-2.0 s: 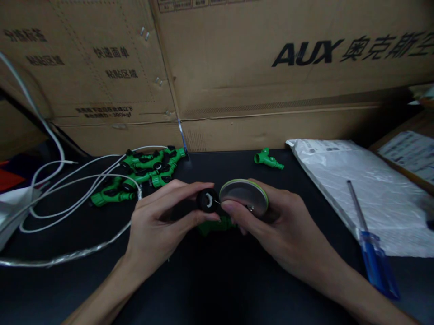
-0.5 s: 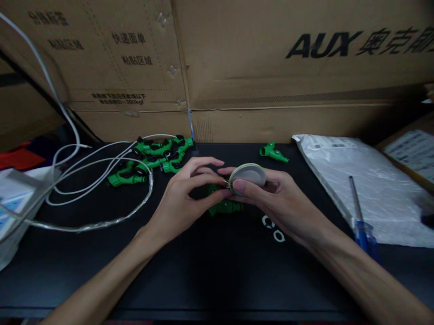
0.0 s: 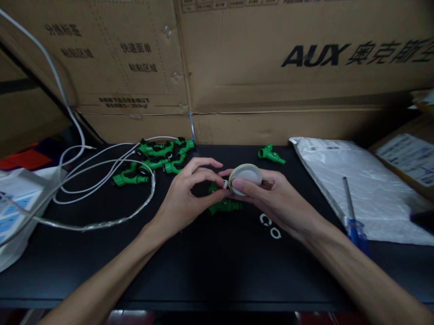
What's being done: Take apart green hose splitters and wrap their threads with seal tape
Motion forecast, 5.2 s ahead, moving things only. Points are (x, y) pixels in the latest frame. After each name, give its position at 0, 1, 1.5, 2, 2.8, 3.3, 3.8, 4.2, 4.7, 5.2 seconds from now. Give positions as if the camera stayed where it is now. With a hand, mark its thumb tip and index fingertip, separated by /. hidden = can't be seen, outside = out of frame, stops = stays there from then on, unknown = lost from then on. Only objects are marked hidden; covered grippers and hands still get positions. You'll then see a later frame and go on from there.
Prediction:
round pin badge with green rim: (245, 180) (331, 255) (338, 222) (254, 176) (253, 175) (257, 175) (258, 181) (257, 185) (257, 185) (261, 188)
black threaded collar: (228, 184) (285, 226) (282, 222) (282, 222) hidden hidden hidden hidden hidden hidden
white sealing washer: (225, 184) (265, 214) (265, 213) (265, 213) (265, 213) (265, 213) (265, 213) hidden hidden hidden
green Y-shaped hose splitter: (222, 205) (222, 205) (214, 204) (224, 190) (222, 178) (220, 182) (223, 185) (224, 187) stops
white sealing washer: hidden hidden hidden (218, 185) (221, 172) (227, 179) (230, 184) (231, 185) (232, 187) (232, 189)
left hand: (226, 191)/(225, 188) (267, 212)/(274, 214) (219, 223)/(223, 195) (222, 192)/(229, 184) (227, 184)/(230, 166) (229, 189)/(233, 171) (228, 191)/(234, 174) (228, 192)/(236, 177) (228, 191)/(237, 179) (229, 195)/(235, 182)
right hand: (232, 184)/(222, 177) (311, 260)/(289, 227) (312, 228)/(297, 221) (238, 182)/(236, 186) (241, 177)/(238, 185) (236, 179)/(245, 192) (244, 185)/(246, 192) (245, 188)/(257, 200) (246, 187)/(261, 199) (248, 189)/(263, 202)

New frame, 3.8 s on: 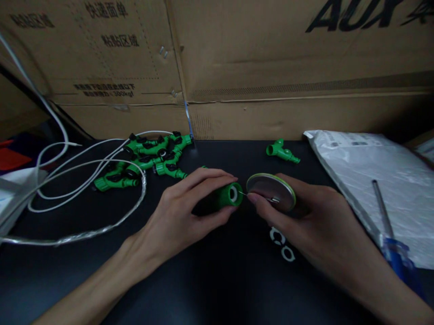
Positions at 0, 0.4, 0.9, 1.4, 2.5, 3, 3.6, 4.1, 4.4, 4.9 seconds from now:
round pin badge with green rim: (271, 192) (269, 198) (271, 199) (277, 204) (277, 202) (270, 204) (268, 209) stops
green Y-shaped hose splitter: (224, 196) (225, 199) (227, 201) (229, 204) (223, 199) (224, 201) (225, 206) stops
white sealing washer: (233, 194) (234, 196) (235, 199) (235, 203) (229, 199) (231, 200) (234, 203) stops
left hand: (230, 203)/(239, 182) (230, 205)/(241, 186) (230, 205)/(242, 189) (231, 209)/(240, 195) (230, 207)/(229, 189) (229, 209)/(233, 191) (228, 208)/(235, 195) (228, 209)/(234, 197) (228, 208)/(233, 198) (232, 212)/(234, 200)
right hand: (251, 197)/(254, 206) (253, 201)/(269, 219) (254, 200)/(276, 221) (257, 205)/(281, 227) (256, 205)/(255, 213) (255, 207)/(270, 226) (256, 211)/(272, 230) (256, 212)/(270, 233) (256, 214)/(269, 234) (255, 212)/(274, 235)

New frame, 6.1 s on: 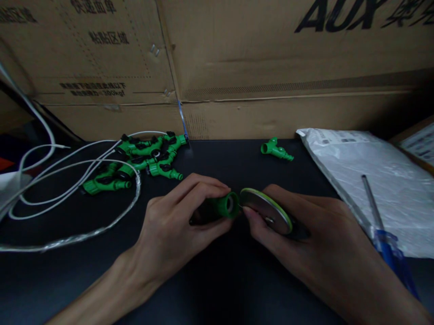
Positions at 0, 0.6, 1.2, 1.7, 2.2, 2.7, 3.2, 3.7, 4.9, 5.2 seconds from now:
round pin badge with green rim: (266, 210) (263, 210) (270, 199) (270, 196) (269, 194) (284, 176) (268, 180) (267, 181) (320, 146) (306, 154)
green Y-shaped hose splitter: (221, 206) (221, 210) (221, 208) (218, 205) (217, 203) (219, 189) (235, 197) (241, 200) (283, 168) (274, 178)
white sealing washer: (230, 204) (231, 207) (227, 207) (221, 204) (222, 202) (220, 188) (230, 193) (232, 195) (265, 224) (264, 224)
left hand: (227, 210)/(227, 199) (227, 211)/(228, 202) (231, 213)/(231, 200) (230, 210)/(223, 193) (232, 211)/(222, 193) (231, 204)/(225, 176) (233, 209)/(232, 196) (238, 217)/(234, 206) (270, 238)/(269, 221) (269, 202)/(248, 160)
right hand: (252, 211)/(265, 233) (249, 214)/(261, 235) (245, 206)/(259, 230) (235, 213)/(249, 229) (237, 211)/(248, 230) (263, 176)/(250, 176) (253, 182)/(238, 177) (247, 189)/(237, 178) (305, 140)/(285, 144) (295, 151)/(273, 150)

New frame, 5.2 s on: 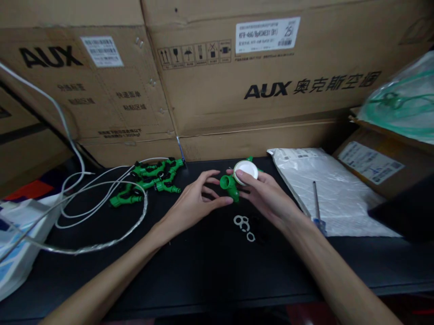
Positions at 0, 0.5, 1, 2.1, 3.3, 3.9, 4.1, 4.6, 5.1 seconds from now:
round pin badge with green rim: (245, 172) (238, 177) (222, 183) (225, 188) (226, 191) (226, 195) (225, 195) stops
green Y-shaped hose splitter: (231, 186) (203, 199) (196, 205) (196, 212) (200, 217) (198, 216) (199, 218) (197, 222) (194, 223)
small black O-ring: hidden hidden (206, 185) (207, 190) (209, 194) (207, 193) (207, 194) (205, 195) (203, 196)
left hand: (232, 201)/(222, 176) (211, 194)/(213, 186) (204, 184)/(211, 186) (206, 187)/(213, 190) (210, 194)/(210, 200) (205, 194)/(212, 189) (204, 194)/(211, 190) (201, 194)/(210, 192) (203, 194)/(210, 194)
right hand: (236, 171)/(232, 170) (226, 180)/(225, 178) (210, 185)/(221, 197) (208, 197)/(217, 201) (212, 192)/(216, 204) (210, 195)/(212, 204) (210, 195)/(213, 206) (208, 197)/(212, 207) (205, 198)/(209, 208)

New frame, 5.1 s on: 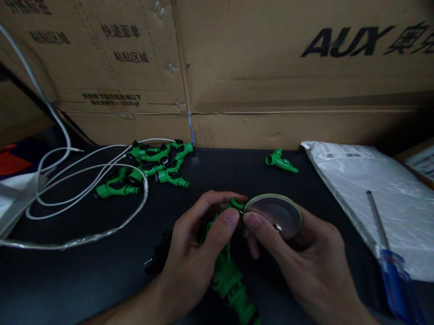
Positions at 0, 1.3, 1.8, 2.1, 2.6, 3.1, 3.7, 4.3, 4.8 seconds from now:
round pin badge with green rim: (273, 217) (276, 223) (272, 219) (268, 220) (242, 252) (287, 194) (305, 184) (278, 195) (284, 200)
green Y-shaped hose splitter: (222, 260) (224, 262) (221, 260) (218, 257) (203, 228) (231, 204) (247, 186) (230, 200) (230, 197)
small black O-ring: (235, 208) (234, 210) (235, 208) (234, 206) (217, 187) (205, 175) (268, 264) (258, 263) (258, 263)
left hand: (237, 206)/(244, 204) (233, 210)/(243, 202) (239, 200)/(247, 204) (233, 195)/(241, 203) (202, 171)/(204, 187) (214, 167)/(214, 180) (267, 257)/(274, 258) (231, 191)/(232, 174) (239, 206)/(244, 184)
right hand: (240, 212)/(246, 230) (240, 220)/(249, 238) (240, 214)/(249, 237) (238, 214)/(246, 237) (211, 264)/(203, 250) (268, 194)/(268, 200) (287, 177)/(287, 186) (261, 195)/(262, 195) (266, 195)/(252, 193)

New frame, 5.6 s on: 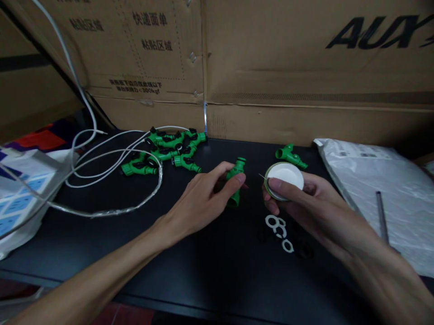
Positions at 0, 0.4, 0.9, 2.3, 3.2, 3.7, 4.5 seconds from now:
round pin badge with green rim: (284, 181) (285, 183) (281, 186) (285, 189) (281, 197) (278, 197) (265, 194)
green Y-shaped hose splitter: (235, 182) (236, 184) (238, 199) (238, 204) (238, 208) (236, 210) (232, 199)
left hand: (246, 177)/(243, 184) (247, 177)/(251, 174) (256, 189)/(253, 182) (257, 194)/(248, 194) (251, 185)/(257, 184) (250, 178)/(253, 186) (230, 155)/(237, 173)
right hand: (266, 184)/(266, 189) (261, 188)/(267, 197) (254, 193)/(264, 198) (254, 193)/(261, 198) (251, 192)/(255, 205) (250, 194)/(253, 208) (249, 197)/(249, 204)

